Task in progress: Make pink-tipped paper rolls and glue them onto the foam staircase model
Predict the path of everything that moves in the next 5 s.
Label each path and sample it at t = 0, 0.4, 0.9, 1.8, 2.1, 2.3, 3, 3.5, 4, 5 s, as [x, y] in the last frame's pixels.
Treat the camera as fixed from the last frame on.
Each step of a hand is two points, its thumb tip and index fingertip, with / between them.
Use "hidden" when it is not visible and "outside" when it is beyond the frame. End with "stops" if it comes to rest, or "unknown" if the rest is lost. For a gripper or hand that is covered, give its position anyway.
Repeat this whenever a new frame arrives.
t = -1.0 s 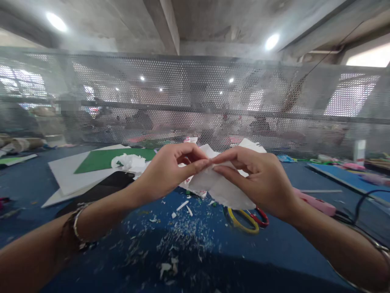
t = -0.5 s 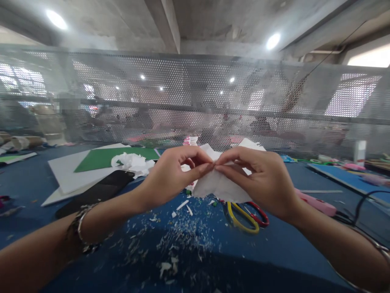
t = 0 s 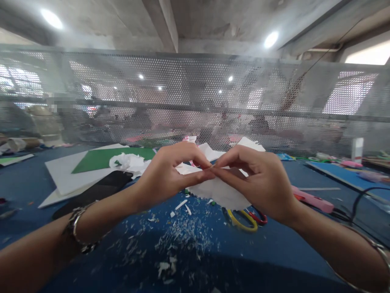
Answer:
white scalloped tissue paper piece: [219, 189] [226, 187] [226, 198] [214, 201] [213, 196] [207, 191] [219, 186] [222, 189] [218, 185] [216, 191]
left hand: [214, 175]/[211, 173] [212, 168]/[212, 170] [217, 172]/[211, 171] [216, 170]/[215, 174] [211, 161]/[211, 164] [211, 162]/[211, 165] [213, 167]/[215, 167] [216, 170]/[215, 172] [220, 177]/[219, 167] [214, 166]/[216, 168]
right hand: [213, 169]/[218, 174] [219, 164]/[223, 168] [216, 166]/[215, 162] [216, 168]/[225, 174] [225, 165]/[219, 164] [213, 180]/[208, 170] [218, 167]/[220, 172] [218, 171]/[223, 165] [218, 165]/[222, 170] [222, 168]/[227, 171]

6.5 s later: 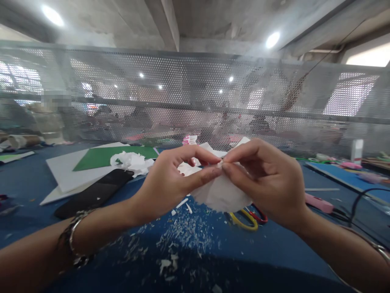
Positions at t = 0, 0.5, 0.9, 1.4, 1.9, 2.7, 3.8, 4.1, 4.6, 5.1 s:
white scalloped tissue paper piece: [222, 190] [221, 191] [216, 184] [219, 191] [220, 190] [223, 175] [220, 190] [223, 194] [219, 230] [223, 247]
left hand: [221, 169]/[222, 168] [219, 166]/[221, 168] [212, 163]/[217, 165] [217, 165]/[219, 168] [217, 170]/[220, 168] [198, 152]/[196, 154] [215, 163]/[218, 161] [218, 171]/[221, 165] [218, 203]/[216, 200] [214, 219]/[212, 213]
right hand: [223, 166]/[227, 167] [227, 166]/[231, 167] [217, 169]/[216, 160] [220, 168]/[224, 172] [219, 169]/[222, 175] [228, 154]/[229, 159] [221, 163]/[219, 164] [218, 168]/[226, 166] [223, 211]/[224, 202] [227, 215]/[210, 225]

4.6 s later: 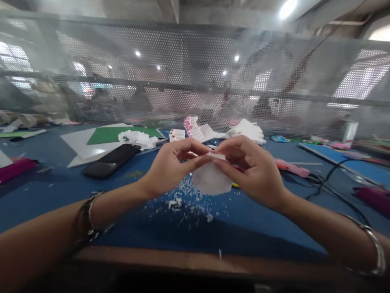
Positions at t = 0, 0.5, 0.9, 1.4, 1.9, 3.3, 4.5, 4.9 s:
white scalloped tissue paper piece: [213, 175] [215, 190] [212, 197] [211, 191] [212, 193] [213, 188] [213, 192] [209, 188]
left hand: [212, 158]/[211, 156] [209, 172]/[208, 169] [207, 174]/[207, 171] [209, 175]/[208, 173] [208, 173]/[205, 172] [207, 173]/[205, 172] [209, 174]/[204, 174] [208, 176]/[205, 176]
right hand: [216, 162]/[217, 155] [219, 169]/[206, 175] [214, 179]/[204, 178] [212, 179]/[205, 179] [216, 167]/[212, 165] [212, 174]/[209, 173] [212, 176]/[203, 175] [215, 175]/[209, 178]

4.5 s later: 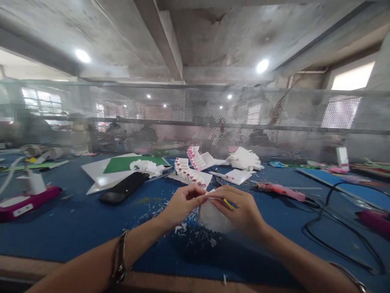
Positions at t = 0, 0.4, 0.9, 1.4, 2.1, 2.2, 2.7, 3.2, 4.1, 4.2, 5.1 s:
right hand: [213, 199]/[206, 198] [216, 198]/[211, 201] [214, 195]/[214, 202] [211, 200]/[207, 201] [212, 197]/[210, 201] [212, 197]/[211, 202] [212, 197]/[213, 202] [210, 198]/[212, 203] [212, 198]/[218, 199] [212, 198]/[217, 199] [212, 196]/[214, 197]

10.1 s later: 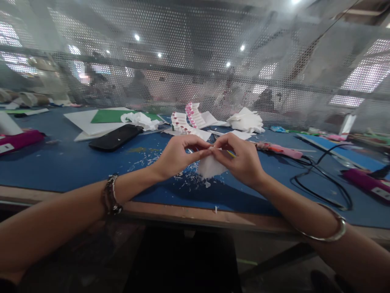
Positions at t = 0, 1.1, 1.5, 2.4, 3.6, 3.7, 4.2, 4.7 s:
white scalloped tissue paper piece: [211, 165] [207, 164] [207, 160] [212, 157] [211, 159] [212, 159] [212, 159] [212, 156]
left hand: [213, 153]/[213, 152] [212, 150]/[206, 147] [210, 146]/[207, 144] [209, 150]/[211, 148] [210, 147]/[206, 145] [211, 148]/[207, 145] [209, 148]/[205, 145] [209, 146]/[211, 143]
right hand: [213, 149]/[216, 153] [214, 149]/[213, 148] [214, 150]/[215, 149] [214, 150]/[212, 146] [219, 147]/[212, 148] [220, 147]/[213, 148] [212, 151]/[209, 144] [215, 148]/[209, 148]

